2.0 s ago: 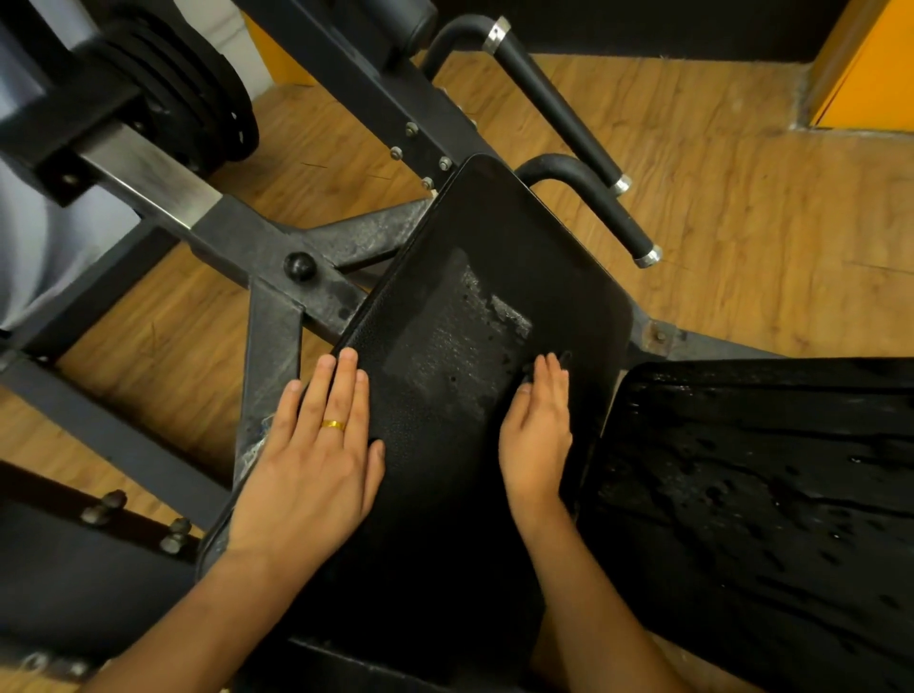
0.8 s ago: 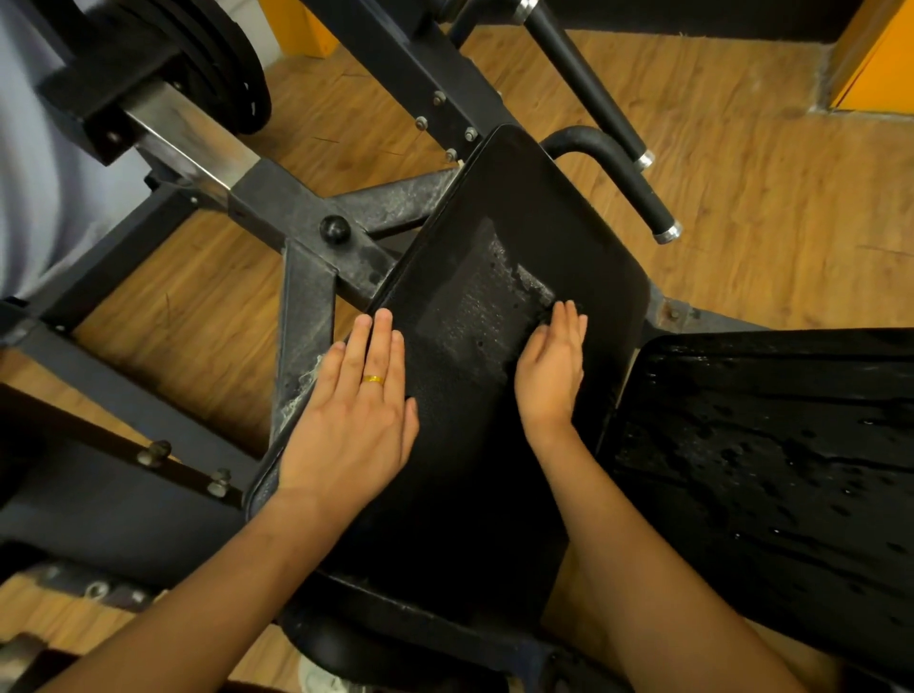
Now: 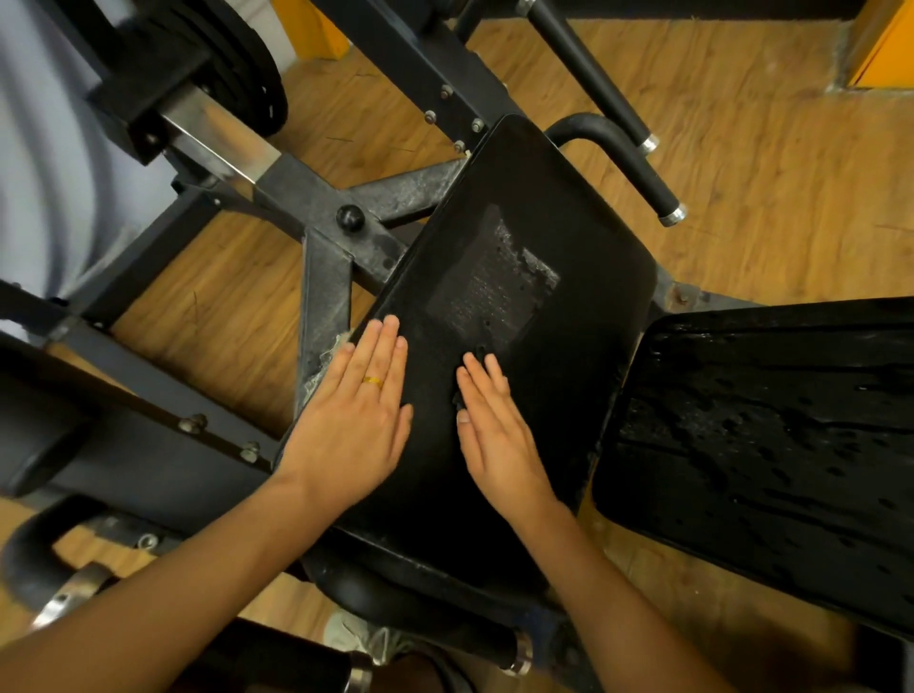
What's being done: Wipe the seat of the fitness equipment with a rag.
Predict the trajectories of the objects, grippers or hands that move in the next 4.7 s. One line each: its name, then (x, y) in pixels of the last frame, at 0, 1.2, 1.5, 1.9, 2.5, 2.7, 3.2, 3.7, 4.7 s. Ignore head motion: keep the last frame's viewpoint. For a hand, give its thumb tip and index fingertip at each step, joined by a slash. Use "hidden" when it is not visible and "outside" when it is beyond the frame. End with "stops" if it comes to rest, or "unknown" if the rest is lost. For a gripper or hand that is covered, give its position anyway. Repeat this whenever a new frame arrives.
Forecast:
small dark grey rag with purple trim: (463, 389) (467, 350) (515, 354) (558, 283) (561, 276) (555, 285) (538, 300) (507, 376) (503, 370)
left hand: (408, 397)/(391, 329) (396, 431)/(379, 365) stops
right hand: (464, 413)/(461, 371) (473, 366)/(471, 329) (514, 367)/(530, 334) (559, 288)/(584, 270) (564, 283)/(587, 265) (555, 293)/(580, 274) (534, 311)/(559, 285) (508, 388)/(530, 357) (507, 381)/(514, 343)

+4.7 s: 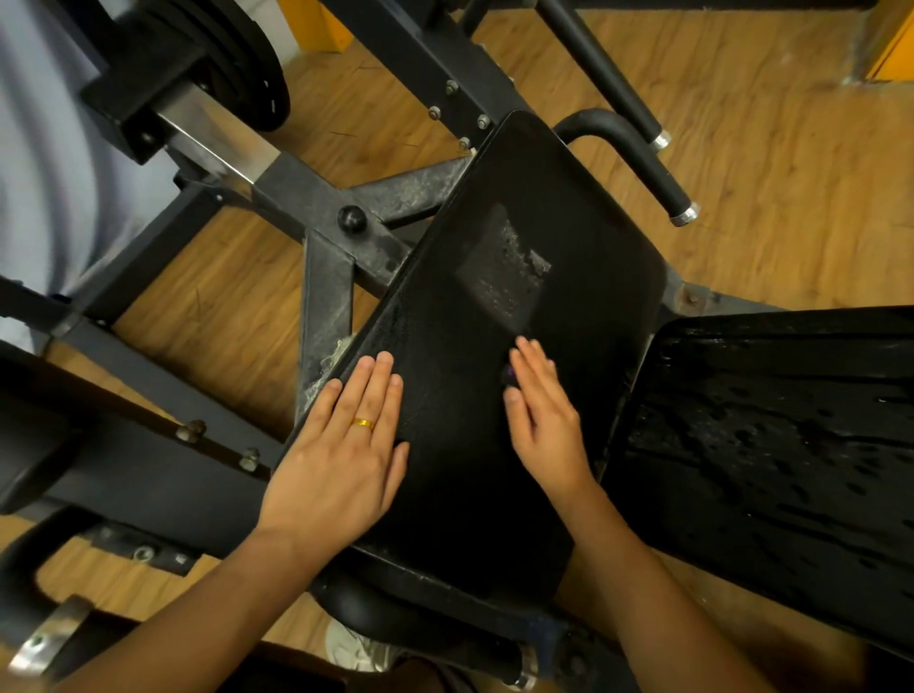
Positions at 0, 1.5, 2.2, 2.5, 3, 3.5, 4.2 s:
small dark grey rag with purple trim: (508, 376) (426, 282) (521, 343) (561, 250) (511, 363) (534, 289) (403, 264)
right hand: (513, 387)/(520, 348) (435, 295)/(437, 256) (526, 349)/(547, 322) (566, 253)/(581, 238) (516, 372)/(540, 340) (534, 302)/(558, 275) (411, 277)/(409, 239)

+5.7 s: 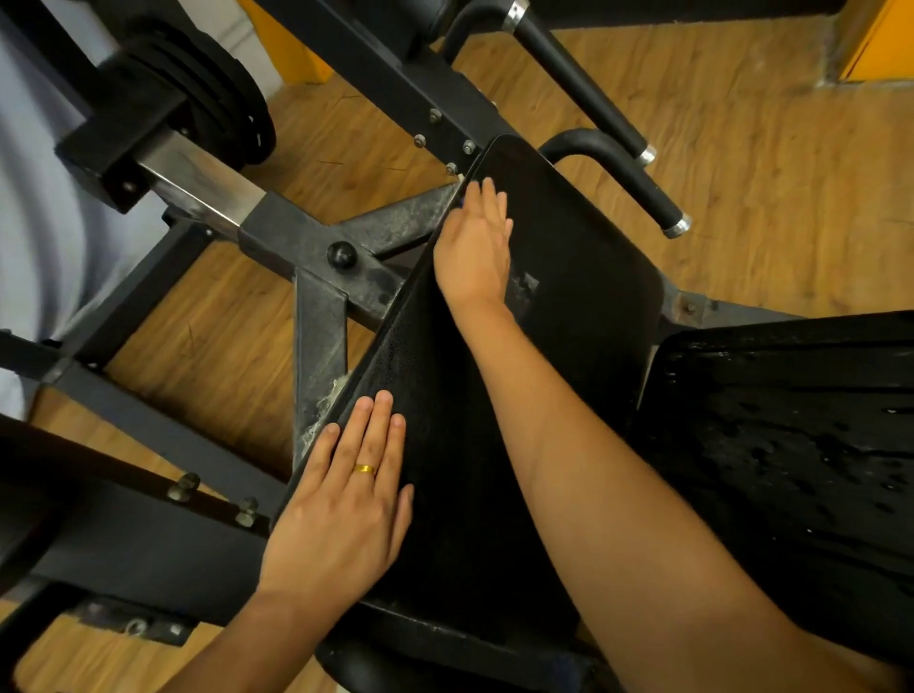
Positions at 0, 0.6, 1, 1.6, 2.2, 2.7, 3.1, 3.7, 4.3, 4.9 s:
small dark grey rag with purple trim: (458, 203) (462, 220) (457, 378) (531, 288) (511, 364) (517, 339) (442, 312) (504, 364) (515, 334) (446, 215)
left hand: (404, 482)/(385, 412) (404, 485)/(386, 416) (403, 484)/(384, 416) (430, 413)/(402, 342) (430, 414)/(406, 342) stops
right hand: (460, 217)/(477, 188) (458, 232)/(483, 204) (462, 394)/(475, 347) (537, 290)/(557, 264) (515, 361)/(532, 328) (514, 354)/(535, 320) (444, 310)/(451, 269) (505, 373)/(520, 332) (511, 339)/(528, 302) (449, 227)/(461, 193)

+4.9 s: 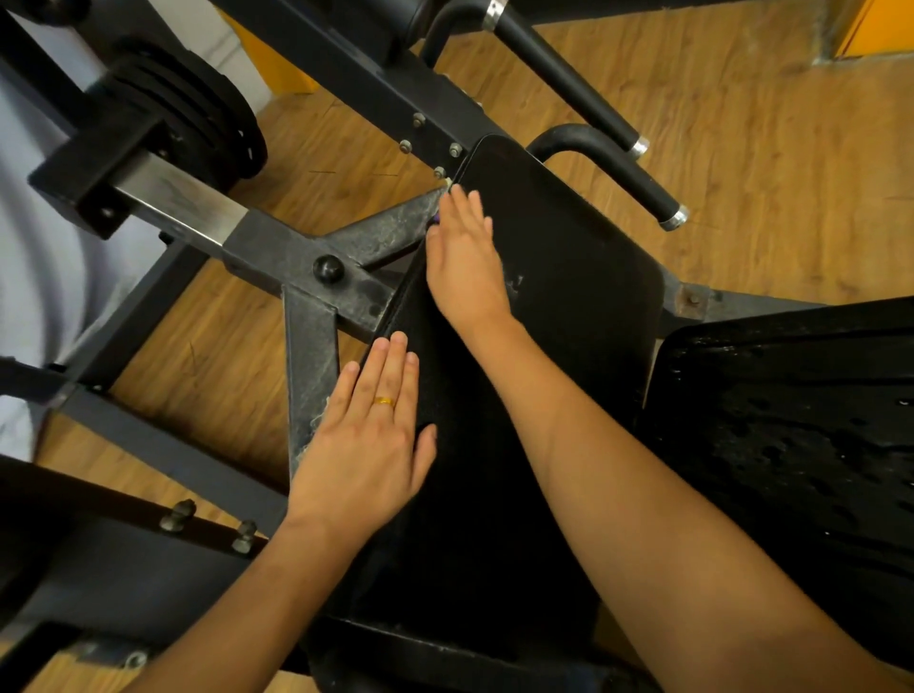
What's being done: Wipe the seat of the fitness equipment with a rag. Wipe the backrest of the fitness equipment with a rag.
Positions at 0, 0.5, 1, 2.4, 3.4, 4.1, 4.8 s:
small dark grey rag with purple trim: (434, 221) (453, 277) (460, 390) (456, 301) (523, 298) (508, 281) (487, 286)
right hand: (438, 233)/(448, 198) (448, 290)/(468, 252) (459, 396)/(469, 348) (463, 309)/(472, 268) (520, 307)/(536, 274) (507, 290)/(523, 258) (488, 293)/(499, 259)

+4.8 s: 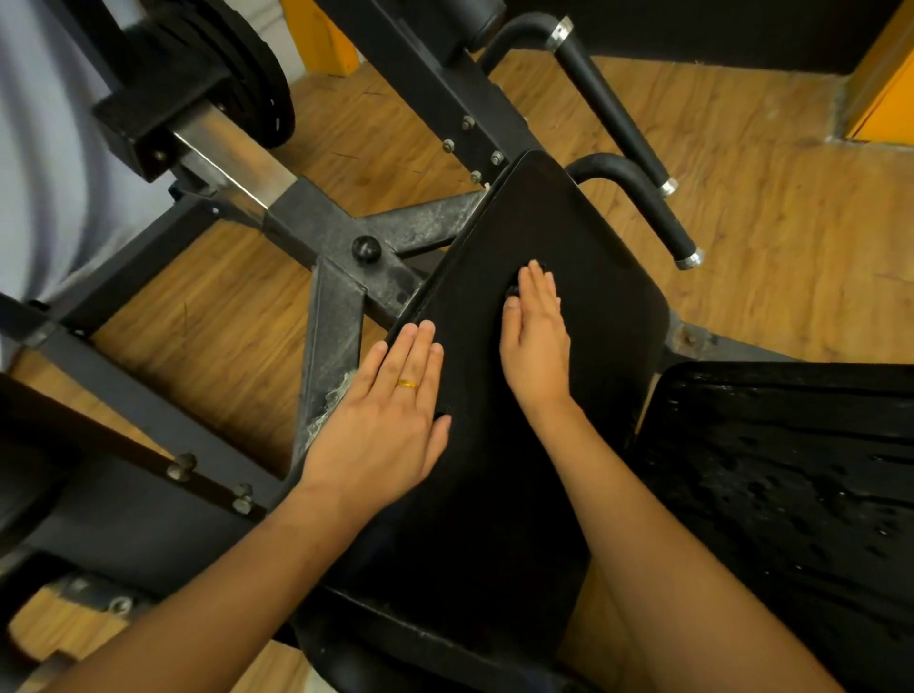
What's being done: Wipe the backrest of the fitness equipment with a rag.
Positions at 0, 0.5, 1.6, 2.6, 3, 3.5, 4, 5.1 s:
small dark grey rag with purple trim: (513, 291) (528, 335) (607, 272) hidden hidden hidden hidden hidden
left hand: (445, 408)/(427, 337) (440, 409)/(423, 342) (617, 328)/(631, 286) (664, 331)/(681, 311) (651, 337)/(685, 313) (624, 383)/(658, 356) (621, 396)/(655, 369) (600, 474)/(634, 437)
right hand: (514, 298)/(528, 268) (538, 400)/(566, 335) (756, 428)/(773, 376) (762, 422)/(780, 371) (759, 423)/(776, 372) stops

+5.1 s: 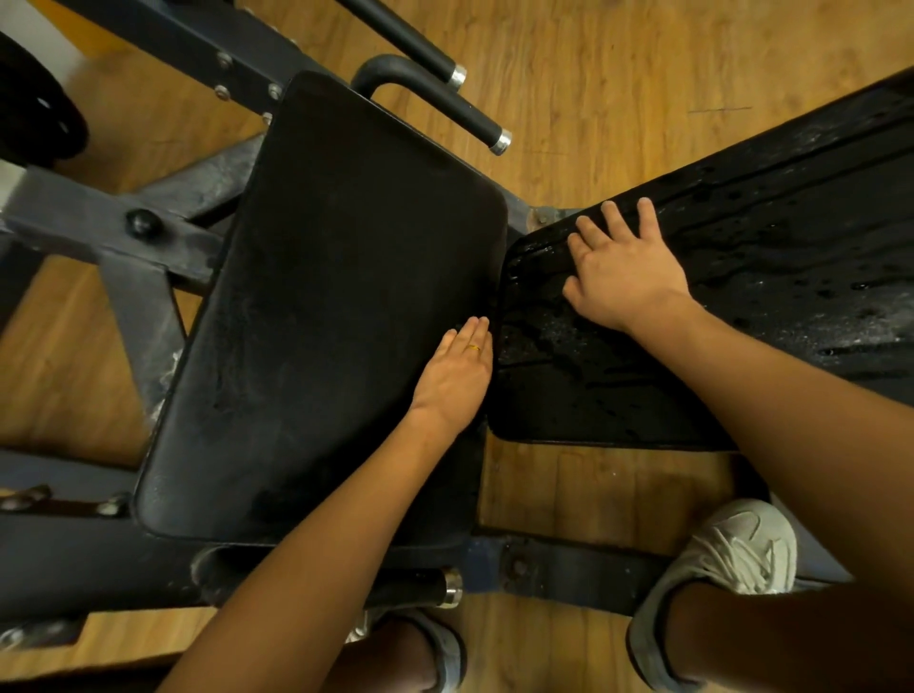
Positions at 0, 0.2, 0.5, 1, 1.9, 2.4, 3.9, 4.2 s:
small dark grey rag with purple trim: hidden hidden hidden (380, 424) (211, 311) (366, 328) (515, 359) (516, 361)
left hand: (467, 363)/(487, 321) (462, 423)/(481, 378) (456, 473)/(482, 427) (329, 458)/(375, 406) (199, 379)/(187, 320) (339, 364)/(339, 302) (514, 409)/(505, 358) (517, 402)/(509, 356)
right hand: (568, 273)/(579, 226) (567, 274)/(579, 227) (568, 276)/(580, 229) (569, 277)/(583, 234) (568, 277)/(579, 234) (646, 268)/(653, 213) (671, 295)/(687, 230) (673, 295)/(687, 230)

